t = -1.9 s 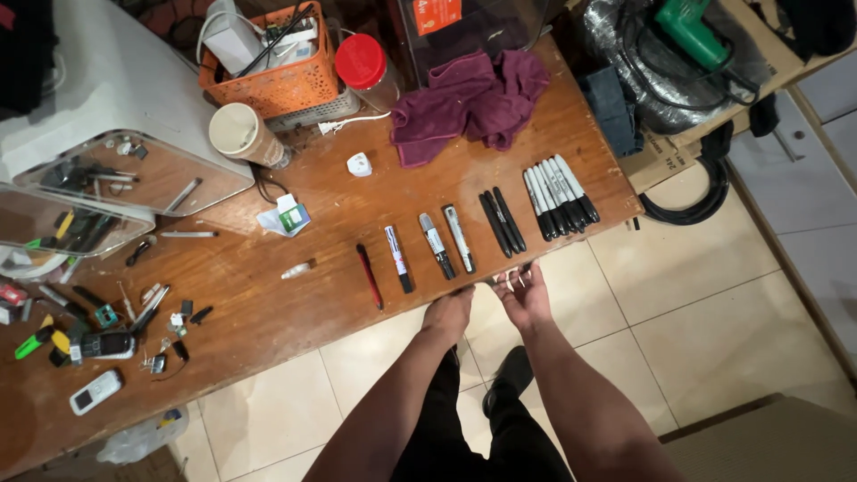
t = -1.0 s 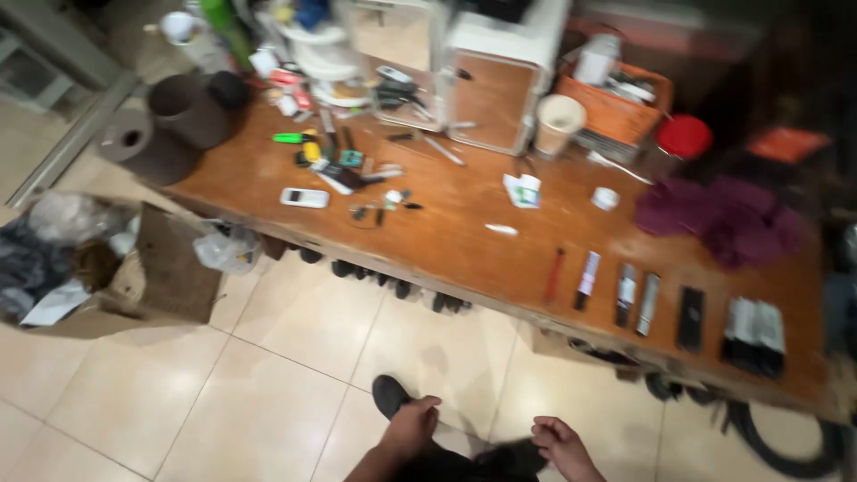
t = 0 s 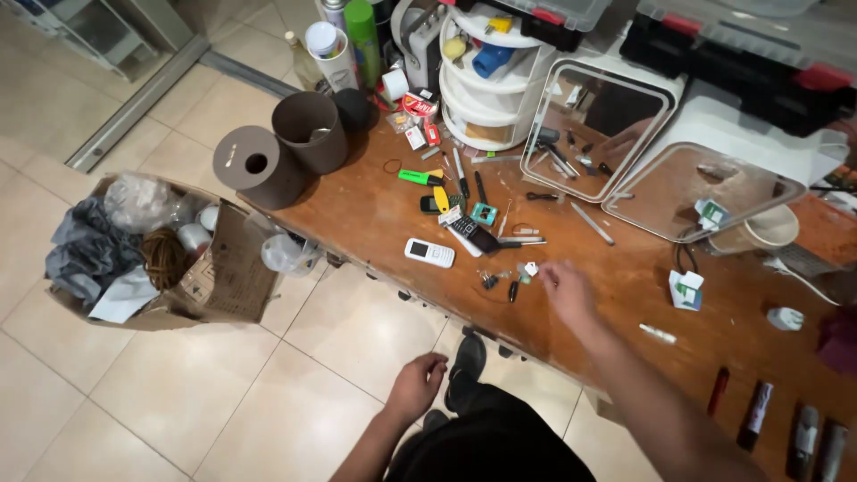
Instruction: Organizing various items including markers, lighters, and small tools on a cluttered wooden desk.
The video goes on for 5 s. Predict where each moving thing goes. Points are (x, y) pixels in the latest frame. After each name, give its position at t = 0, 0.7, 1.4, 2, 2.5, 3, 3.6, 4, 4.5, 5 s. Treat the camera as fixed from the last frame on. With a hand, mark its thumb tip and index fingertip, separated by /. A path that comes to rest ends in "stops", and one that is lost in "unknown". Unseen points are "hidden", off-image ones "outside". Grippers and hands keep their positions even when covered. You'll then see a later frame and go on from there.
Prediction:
translucent white pen: (520, 240) (523, 236) (403, 235) (239, 210) hidden hidden hidden hidden hidden hidden
translucent grey pen: (592, 222) (592, 222) (592, 222) (592, 222) (592, 222) (592, 222) (592, 222) (601, 205) (517, 231) (391, 222)
left hand: (443, 365)/(445, 359) (464, 294)/(466, 291) (404, 250)/(412, 251) (225, 226)/(231, 220) (256, 179)/(248, 173) (269, 269)/(269, 277) (419, 229)/(423, 232) (446, 256)/(449, 256) (464, 234)/(472, 222) (358, 220)/(365, 210)
right hand: (543, 274)/(542, 270) (549, 242)/(551, 235) (422, 277)/(419, 277) (265, 263)/(272, 263) (251, 258)/(257, 262) (287, 256)/(294, 256) (501, 255)/(499, 251) (605, 219)/(621, 206) (537, 242)/(533, 233) (404, 228)/(412, 209)

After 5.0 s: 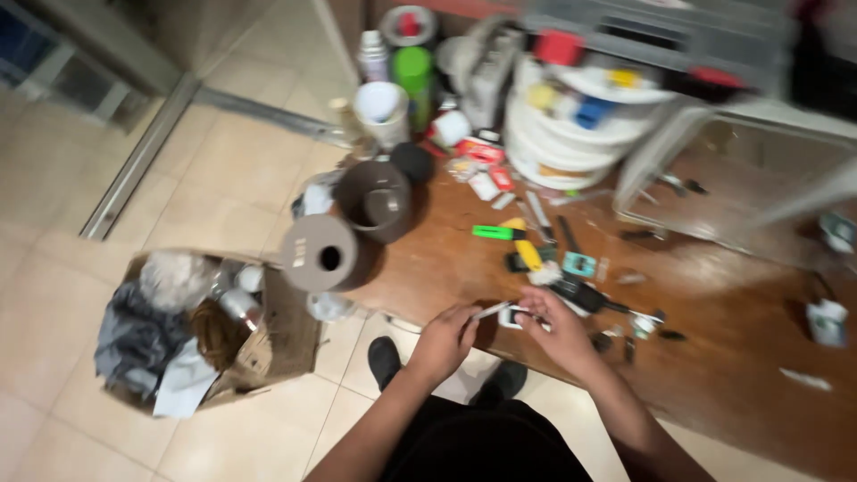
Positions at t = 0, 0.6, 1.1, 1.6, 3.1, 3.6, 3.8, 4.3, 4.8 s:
translucent grey pen: (498, 309) (312, 320) (319, 226) hidden hidden hidden hidden hidden hidden
clear plastic pen: (584, 195) (584, 195) (584, 195) hidden (592, 186) (566, 191) (528, 205) (362, 242) (297, 268)
left hand: (475, 325)/(479, 311) (302, 331)/(308, 327) (307, 238)/(304, 229) (324, 318)/(328, 320) (465, 305)/(470, 302) (468, 302)/(474, 301) (467, 285)/(477, 293) (342, 266)/(360, 264) (283, 286)/(292, 280)
right hand: (519, 319)/(522, 293) (356, 351)/(359, 342) (368, 348)/(374, 338) (374, 340)/(379, 329) (577, 203)/(574, 190) (573, 211)/(563, 195) (534, 234)/(527, 220) (372, 294)/(364, 287) (291, 327)/(297, 322)

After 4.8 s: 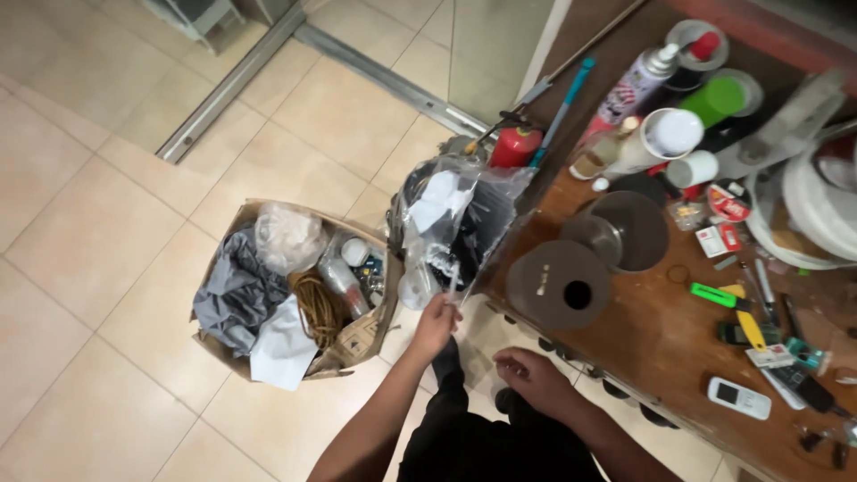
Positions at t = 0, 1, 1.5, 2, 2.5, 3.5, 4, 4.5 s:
white keypad phone: (739, 398) (739, 398) (739, 398) (744, 394) (741, 387) (599, 330) (623, 332) (657, 336)
left hand: (449, 304)/(456, 298) (529, 374)/(527, 378) (661, 388)/(657, 388) (759, 409)/(752, 399) (760, 405)/(756, 395) (601, 328)/(598, 321) (622, 330)/(615, 319) (806, 392)/(825, 376)
right hand: (500, 370)/(497, 361) (562, 372)/(559, 363) (707, 412)/(705, 400) (779, 425)/(783, 386) (765, 417)/(794, 395) (606, 337)/(605, 332) (627, 353)/(626, 346) (779, 414)/(776, 402)

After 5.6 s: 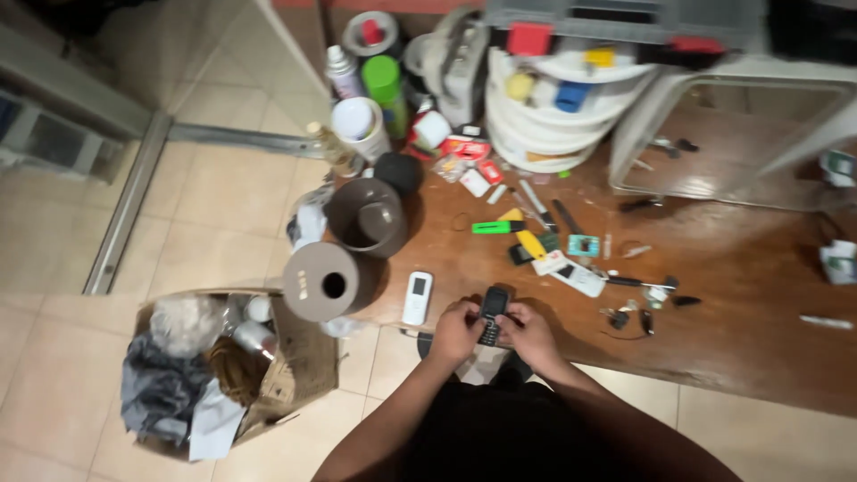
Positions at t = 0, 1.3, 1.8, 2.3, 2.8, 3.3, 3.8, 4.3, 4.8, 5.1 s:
black keypad phone: (493, 315) (430, 307) (439, 297) (439, 297) (439, 297) (433, 294) stops
second white keypad phone: (578, 277) (578, 277) (578, 277) (592, 274) (569, 302) (475, 314) (449, 307) stops
left hand: (484, 321)/(477, 310) (408, 307)/(400, 290) (518, 307)/(522, 282) (586, 273)/(598, 256) (552, 310)/(576, 290) (437, 319)/(431, 299) (414, 322)/(415, 299) (426, 318)/(425, 297) (535, 271)/(530, 241) (537, 259)/(523, 240)
right hand: (499, 318)/(499, 310) (439, 308)/(445, 301) (541, 323)/(540, 316) (613, 326)/(614, 317) (580, 313)/(586, 291) (480, 317)/(483, 316) (452, 314)/(458, 306) (470, 313)/(476, 303) (548, 314)/(553, 304) (557, 309)/(560, 300)

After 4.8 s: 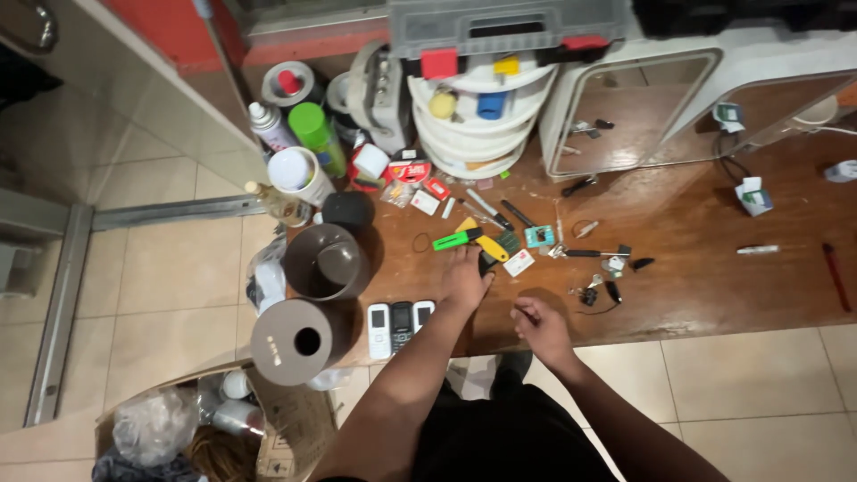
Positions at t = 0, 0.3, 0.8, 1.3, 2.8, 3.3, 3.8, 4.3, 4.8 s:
green keypad phone: (494, 254) (486, 257) (476, 317) (445, 332) (437, 327) stops
white phone battery with red mark: (518, 262) (518, 262) (518, 262) (518, 262) (515, 256) (533, 291) (522, 301) (457, 294) (384, 279)
left hand: (492, 276)/(479, 249) (491, 264)/(473, 249) (461, 305)/(454, 312) (405, 349)/(386, 324) (518, 269)/(508, 248) (533, 295)/(524, 293) (526, 299)/(523, 297) (461, 299)/(452, 283) (415, 328)/(404, 316)
right hand: (513, 313)/(516, 303) (521, 307)/(521, 297) (474, 329)/(474, 314) (451, 331)/(455, 321) (550, 319)/(552, 307) (536, 306)/(542, 274) (530, 319)/(535, 279) (474, 302)/(462, 276) (393, 287)/(392, 272)

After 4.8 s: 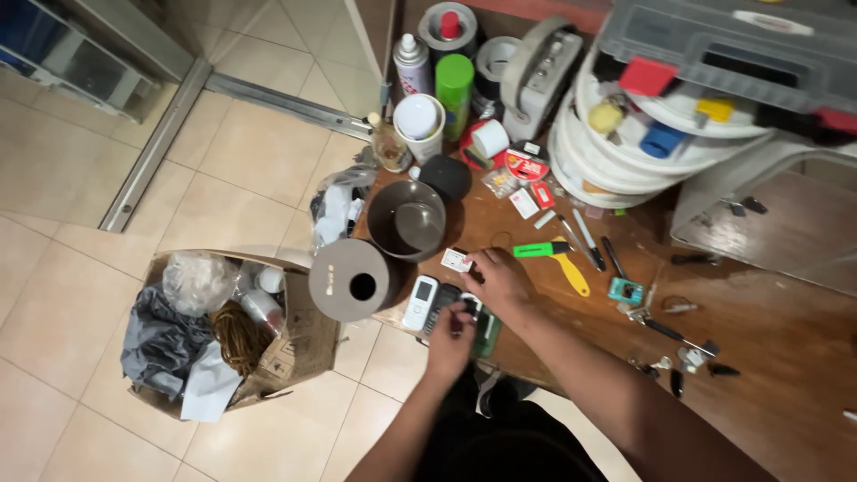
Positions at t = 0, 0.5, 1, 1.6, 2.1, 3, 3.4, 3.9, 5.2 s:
white phone battery: (524, 202) (518, 200) (462, 249) (445, 257) (445, 257) hidden hidden hidden hidden
red phone battery: (542, 195) (542, 195) (542, 195) (542, 195) (534, 194) hidden hidden (454, 251) (454, 251)
green highlighter: (538, 249) (538, 249) (538, 249) (538, 249) (538, 249) (538, 249) (538, 249) (538, 249) (768, 455)
left hand: (469, 323)/(464, 306) (464, 311)/(464, 296) (452, 316)/(453, 302) (462, 317)/(462, 306) (458, 316)/(460, 305) (439, 254)/(460, 252) (438, 247)/(460, 239) (444, 305)/(460, 303) outside
right hand: (466, 275)/(470, 260) (506, 209)/(520, 191) (456, 260)/(461, 238) (510, 216)/(518, 202) (526, 200)/(533, 186) (451, 249)/(453, 233) (449, 248)/(447, 242) (533, 246)/(527, 219) outside

